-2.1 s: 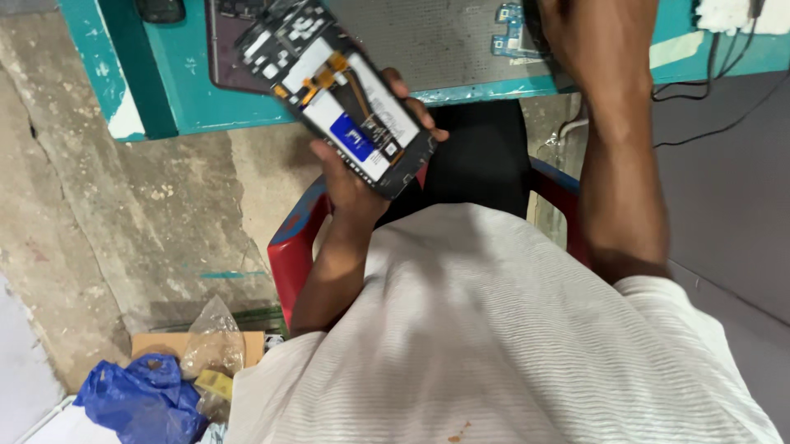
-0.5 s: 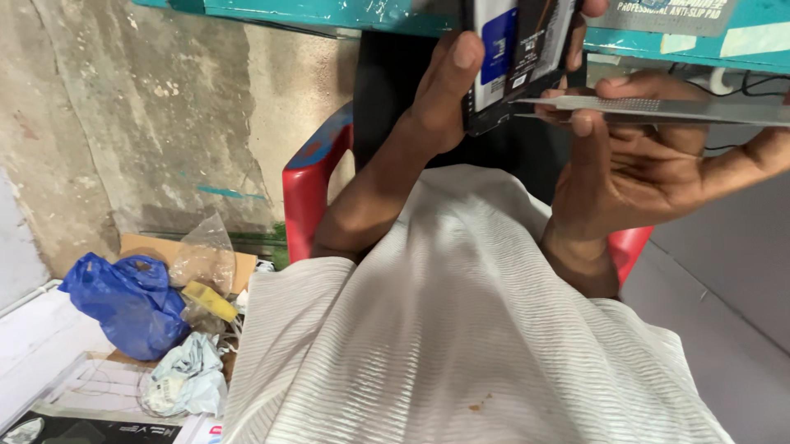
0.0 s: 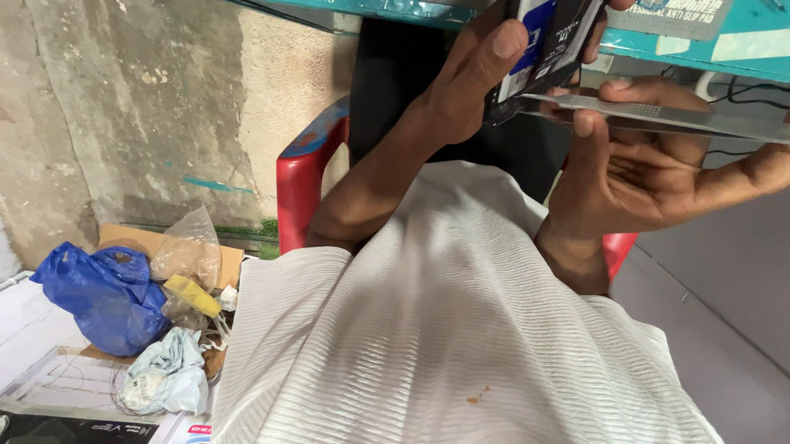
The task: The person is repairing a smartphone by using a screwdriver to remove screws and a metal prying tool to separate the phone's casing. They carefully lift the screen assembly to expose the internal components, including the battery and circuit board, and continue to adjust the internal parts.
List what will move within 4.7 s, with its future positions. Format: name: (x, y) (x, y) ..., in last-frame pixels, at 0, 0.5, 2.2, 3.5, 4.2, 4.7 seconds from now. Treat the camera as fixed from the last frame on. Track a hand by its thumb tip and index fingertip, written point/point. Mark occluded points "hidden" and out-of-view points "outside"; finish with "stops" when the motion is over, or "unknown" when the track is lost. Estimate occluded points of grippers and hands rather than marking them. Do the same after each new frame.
opened smartphone with exposed battery: (547, 43) (540, 50) (508, 56) (403, 6) (434, 30) (440, 31)
metal tweezers: (660, 117) (618, 48) (532, 49) hidden outside outside
left hand: (504, 43)/(598, 14) (525, 41)/(562, 25) (501, 45)/(517, 43) (449, 73)/outside (480, 94)/outside (488, 94)/outside
right hand: (591, 109)/outside (570, 54)/(658, 6) (592, 20)/(577, 25) outside unknown

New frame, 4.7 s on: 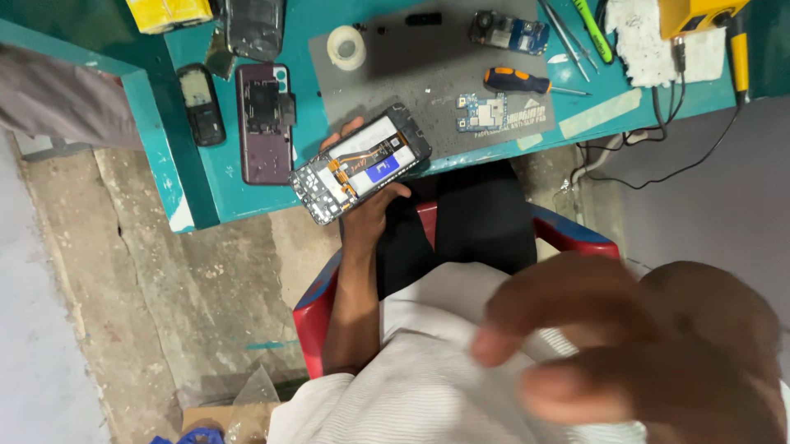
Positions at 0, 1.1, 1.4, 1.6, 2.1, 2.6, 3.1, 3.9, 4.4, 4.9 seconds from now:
opened smartphone with exposed battery: (362, 164) (370, 158) (374, 159) (390, 152) (403, 147) (411, 144) (410, 142) (405, 131) (415, 140) (421, 136)
orange and navy screwdriver: (528, 83) (528, 83) (528, 83) (528, 83) (513, 94) (514, 138) (511, 137) (456, 150) (461, 161) (458, 201)
left hand: (412, 188)/(343, 134) (406, 180)/(337, 129) (404, 186)/(349, 135) (412, 186)/(355, 129) (402, 184)/(352, 118) (403, 183)/(360, 127) (408, 175)/(361, 120) (463, 153)/(468, 150) (481, 153)/(471, 159) (481, 156)/(477, 153)
right hand: outside/(550, 387) (486, 212)/(492, 188) (542, 133)/(549, 121) (552, 99)/(560, 76) (547, 112)/(551, 91) (516, 136)/(556, 112) (507, 137)/(594, 115) (475, 148)/(494, 126) (492, 142)/(492, 114) (472, 167)/(480, 145)

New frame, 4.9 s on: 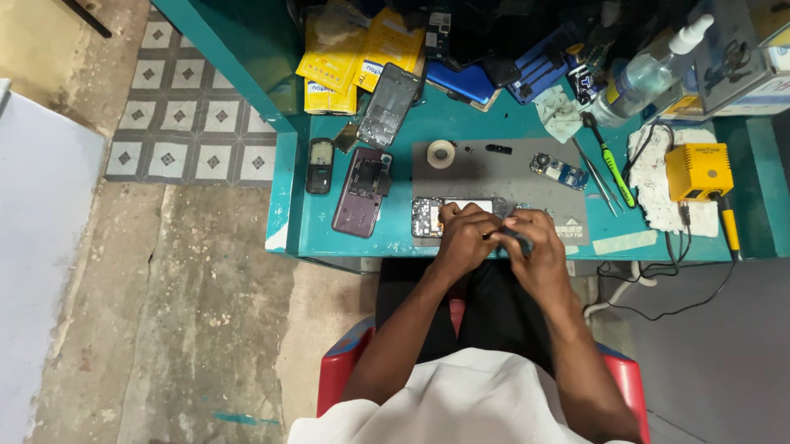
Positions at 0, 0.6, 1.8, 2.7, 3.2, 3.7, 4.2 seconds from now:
opened smartphone with exposed battery: (457, 213) (454, 216) (447, 219) (436, 213) stops
orange and navy screwdriver: (513, 232) (513, 230) (512, 217) (513, 219) (514, 219) (515, 217) (512, 211)
left hand: (503, 237)/(500, 234) (501, 236)/(498, 234) (480, 233)/(491, 229) (494, 239)/(494, 228) stops
right hand: (500, 238)/(514, 217) (496, 236)/(515, 211) (504, 231)/(520, 209) (517, 232)/(538, 211) (508, 231)/(530, 212) (502, 227)/(526, 209) (499, 231)/(522, 208)

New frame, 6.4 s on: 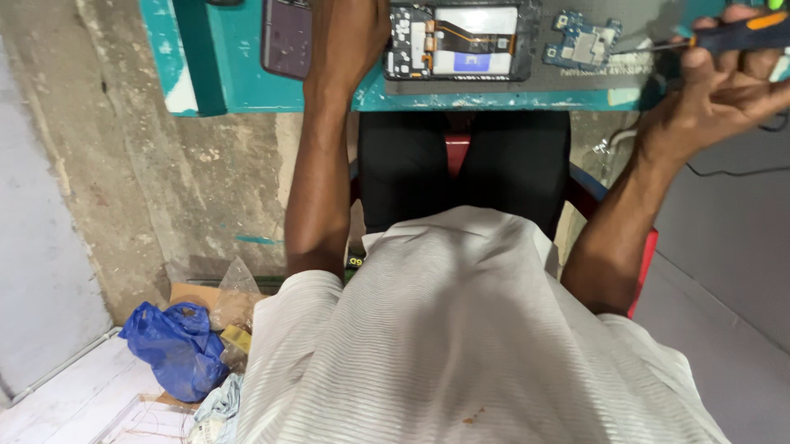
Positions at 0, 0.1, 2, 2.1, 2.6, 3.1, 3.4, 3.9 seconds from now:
opened smartphone with exposed battery: (457, 41) (457, 41) (484, 27) (485, 25) (494, 31) (498, 34) stops
metal tweezers: hidden hidden hidden hidden (635, 109) (614, 108) (608, 116) (601, 121)
right hand: (685, 47)/outside (673, 47)/outside (770, 15)/outside (775, 44)/outside (588, 89)/(646, 104) (577, 84)/(618, 95) (578, 91)/(612, 110) (570, 84)/(600, 79)

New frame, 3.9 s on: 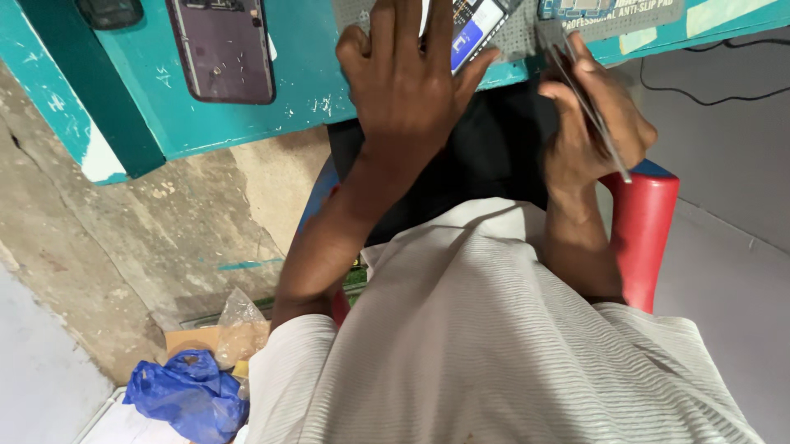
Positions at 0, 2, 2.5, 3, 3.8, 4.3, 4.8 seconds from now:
opened smartphone with exposed battery: (463, 27) hidden hidden (464, 63) stops
metal tweezers: (590, 111) (530, 86) (532, 87) (533, 83) (569, 79) (527, 83) (527, 84)
right hand: (549, 73)/(582, 65) (508, 66)/(506, 61) (510, 69)/(510, 62) (508, 63)/(514, 59) (546, 56)/(543, 43) (502, 70)/(506, 64) (502, 70)/(507, 66)

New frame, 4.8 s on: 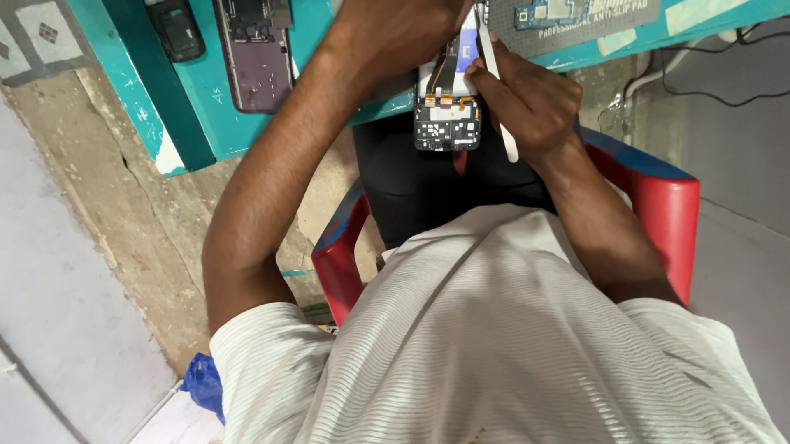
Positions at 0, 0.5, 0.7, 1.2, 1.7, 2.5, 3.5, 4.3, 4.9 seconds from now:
opened smartphone with exposed battery: (451, 69) (446, 53) (442, 66) (439, 63) (447, 60) (456, 153) (337, 178) (365, 151) (383, 132)
metal tweezers: (495, 79) (500, 81) (507, 94) (519, 86) (540, 88) (595, 138) (542, 221) (552, 268) (504, 294)
left hand: (450, 3)/outside (424, 35)/outside (425, 30)/outside (460, 62)/outside (487, 102)/(395, 46) (433, 179)/(439, 139) (238, 159)/(353, 124) (244, 120)/(349, 99) (277, 146)/(325, 92)
right hand: (472, 67)/(475, 63) (479, 66)/(479, 64) (484, 74)/(499, 63) (499, 73)/(520, 61) (527, 81)/(533, 74) (547, 117)/(536, 87) (519, 226)/(514, 159) (546, 290)/(554, 269) (489, 291)/(502, 286)

